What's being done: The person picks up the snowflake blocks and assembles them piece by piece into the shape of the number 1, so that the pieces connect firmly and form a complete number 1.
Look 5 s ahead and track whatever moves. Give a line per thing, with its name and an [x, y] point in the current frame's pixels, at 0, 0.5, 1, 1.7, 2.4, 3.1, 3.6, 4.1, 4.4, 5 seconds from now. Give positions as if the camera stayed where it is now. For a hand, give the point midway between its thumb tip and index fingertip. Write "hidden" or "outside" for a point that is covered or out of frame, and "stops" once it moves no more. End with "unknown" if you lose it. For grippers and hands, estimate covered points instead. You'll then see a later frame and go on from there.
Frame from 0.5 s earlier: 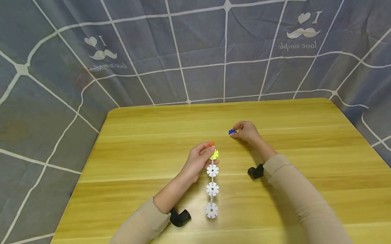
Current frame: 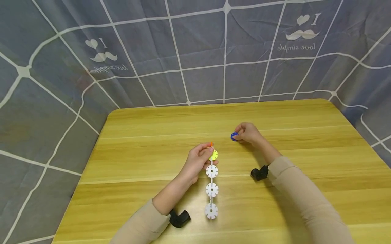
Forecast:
blue snowflake block: [235, 136] [224, 136] [213, 138] [210, 140] [211, 142] [207, 138] [201, 134] [196, 128] stops
chain of white, yellow and orange snowflake blocks: [212, 180] [211, 181] [211, 181] [208, 181] [209, 183] [211, 178] [207, 173] [206, 165] stops
left hand: [211, 147] [211, 148] [211, 148] [210, 147] [210, 148] [206, 143] [201, 139] [196, 134] stops
right hand: [232, 135] [222, 133] [211, 136] [209, 138] [210, 139] [211, 139] [212, 146] [209, 151] [208, 158] [205, 158]

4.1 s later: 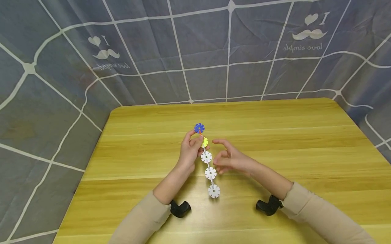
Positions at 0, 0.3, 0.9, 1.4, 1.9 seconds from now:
blue snowflake block: [199, 128] [196, 128] [197, 127] [200, 122] [203, 121]
chain of white, yellow and orange snowflake blocks: [208, 165] [208, 164] [208, 162] [210, 157] [213, 154]
right hand: [212, 152] [210, 158] [208, 159] [211, 153] [212, 151]

